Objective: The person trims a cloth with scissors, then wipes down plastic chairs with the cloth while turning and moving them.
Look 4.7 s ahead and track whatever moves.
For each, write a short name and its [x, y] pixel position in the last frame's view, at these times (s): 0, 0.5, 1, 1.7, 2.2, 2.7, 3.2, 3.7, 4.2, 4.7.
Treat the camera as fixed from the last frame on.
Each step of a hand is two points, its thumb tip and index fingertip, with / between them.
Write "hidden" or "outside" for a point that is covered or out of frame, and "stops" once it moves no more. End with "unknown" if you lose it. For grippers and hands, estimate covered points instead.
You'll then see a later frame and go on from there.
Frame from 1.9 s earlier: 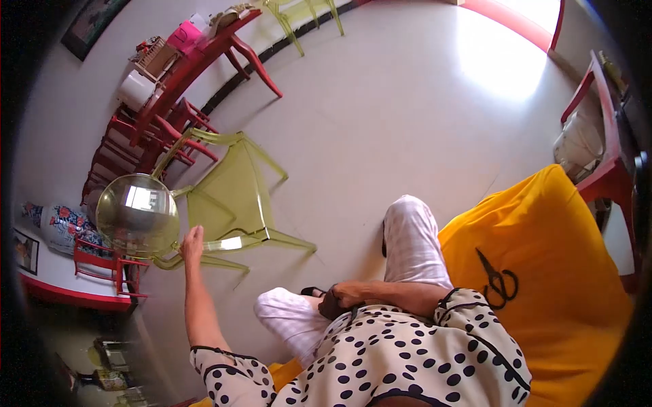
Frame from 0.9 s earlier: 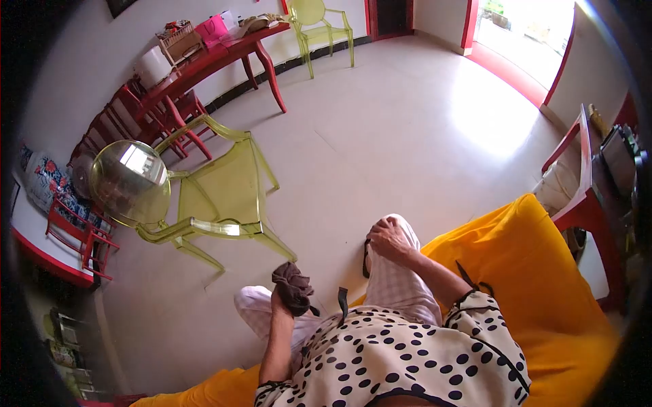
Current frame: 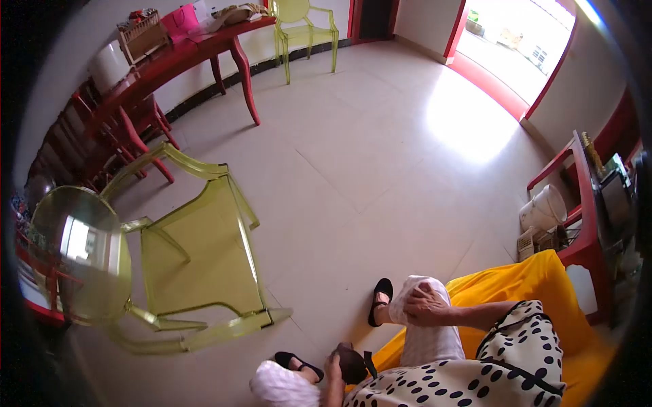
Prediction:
dark brown cloth: [351, 363] [357, 370] [326, 309] [297, 159] [289, 96] [303, 62] [311, 44] [320, 28] [305, 24] [305, 25]
right hand: [408, 318]/[409, 311] [417, 320]/[413, 317] [407, 300]/[404, 300] [456, 151]/[452, 156] [466, 138]/[464, 143] [436, 85]/[437, 86] [404, 57]/[404, 59] [415, 64]/[416, 65] [374, 20]/[373, 22] [383, 41]/[383, 43]

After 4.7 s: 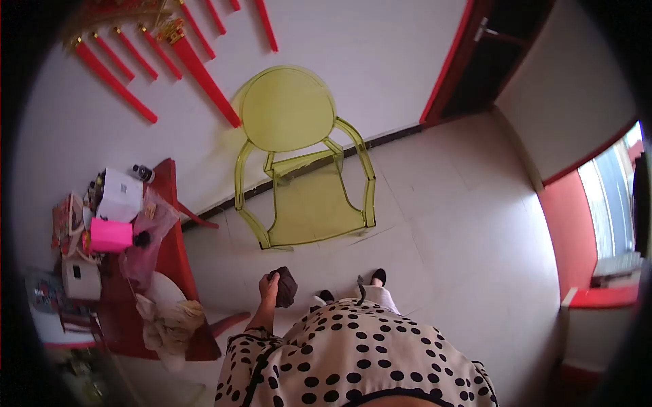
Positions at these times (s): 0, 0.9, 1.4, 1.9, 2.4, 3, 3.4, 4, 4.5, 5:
dark brown cloth: [285, 286] [321, 316] [393, 289] [420, 276] [471, 307] [474, 331] [480, 343] [499, 384] outside outside
transparent green plastic chair: [304, 163] [304, 163] [297, 165] [296, 163] [311, 213] [304, 243] [303, 276] [332, 347] [322, 375] outside
left hand: [277, 274]/[273, 277] [308, 315]/[308, 322] [384, 295]/[387, 301] [413, 284]/[417, 289] [466, 319]/[468, 320] [471, 344]/[473, 342] [478, 355]/[481, 352] [495, 394]/[500, 390] outside outside
right hand: [415, 333]/[413, 336] [319, 91]/[322, 79] [296, 74]/[295, 79] [309, 79]/[288, 75] [329, 186]/[287, 179] [325, 265]/[277, 264] [339, 336]/[289, 342] outside outside outside

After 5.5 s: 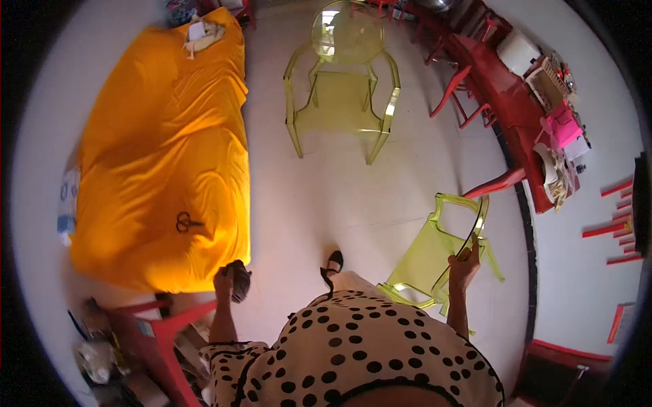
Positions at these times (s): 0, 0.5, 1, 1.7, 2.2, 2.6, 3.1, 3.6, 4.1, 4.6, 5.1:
dark brown cloth: [239, 281] [219, 247] [232, 152] [268, 151] [261, 155] [248, 161] [234, 149] [271, 88] [290, 83] stops
transparent green plastic chair: [443, 256] [416, 229] [367, 209] [341, 202] [327, 205] [310, 202] [303, 197] [304, 198] [315, 205] stops
left hand: [233, 271]/[229, 273] [220, 236]/[215, 237] [238, 142]/[236, 144] [283, 150]/[281, 153] [273, 151]/[272, 154] [258, 157]/[259, 157] [243, 141]/[248, 141] [274, 88]/[286, 83] [296, 78]/[307, 74] stops
right hand: [455, 261]/[474, 235] [411, 226]/[433, 203] [305, 198]/[323, 178] [268, 176]/[280, 161] [260, 169]/[270, 157] [246, 175]/[253, 161] [242, 177]/[249, 161] [245, 174]/[253, 159] [249, 167]/[257, 158] [249, 159]/[257, 152] [250, 159]/[258, 152]

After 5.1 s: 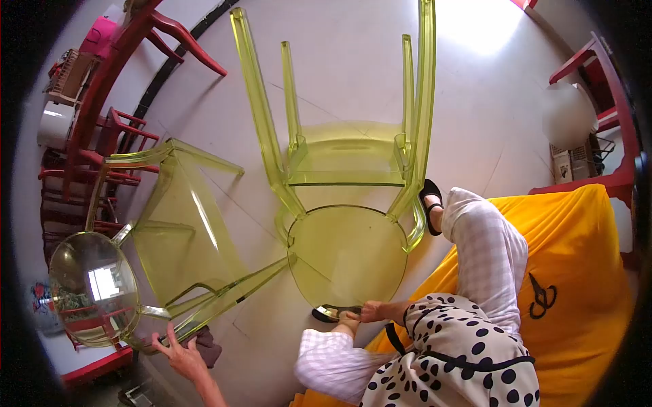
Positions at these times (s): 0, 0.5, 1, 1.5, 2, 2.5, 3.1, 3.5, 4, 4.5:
dark brown cloth: [207, 347] [210, 351] [268, 350] [380, 334] [400, 358] [442, 399] [464, 339] [482, 298] [495, 133] [442, 104]
black scissors: [540, 296] [540, 296] [540, 296] [533, 301] [541, 321] [456, 376] [480, 350] [501, 316] [508, 161] [461, 110]
left hand: [190, 341]/[168, 326] [192, 341]/[169, 329] [253, 342]/[238, 336] [360, 331]/[358, 324] [385, 363]/[381, 354] [450, 399]/[445, 395] [423, 399]/[424, 399] [324, 352]/[317, 347] [259, 279]/[249, 276] [243, 263]/[240, 266]
right hand: [366, 319]/[348, 317] [356, 312]/[354, 309] [539, 302]/[540, 293] [534, 308]/[542, 292] [537, 334]/[542, 315] [460, 386]/[450, 371] [478, 360]/[483, 336] [500, 322]/[503, 292] [509, 154]/[500, 147] [460, 93]/[457, 100]

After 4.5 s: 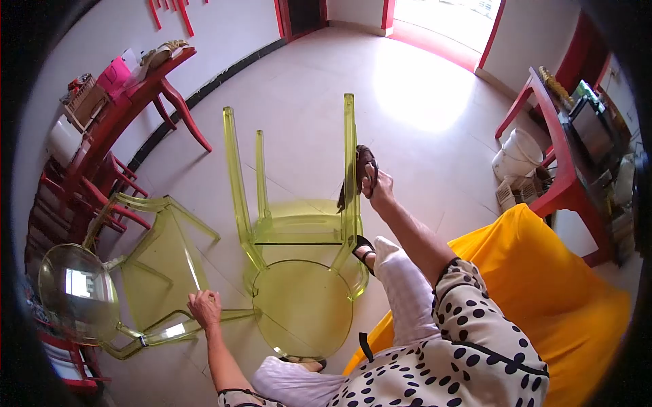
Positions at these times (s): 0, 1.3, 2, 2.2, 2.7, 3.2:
dark brown cloth: [357, 173] [348, 120] [350, 131] [354, 124] [355, 101] [353, 145]
black scissors: [372, 175] [345, 138] [355, 153] [361, 130] [383, 144] [387, 196]
right hand: [368, 163]/[367, 168] [342, 126]/[340, 130] [349, 139]/[347, 143] [357, 111]/[356, 115] [375, 132]/[377, 118] [381, 188]/[375, 173]

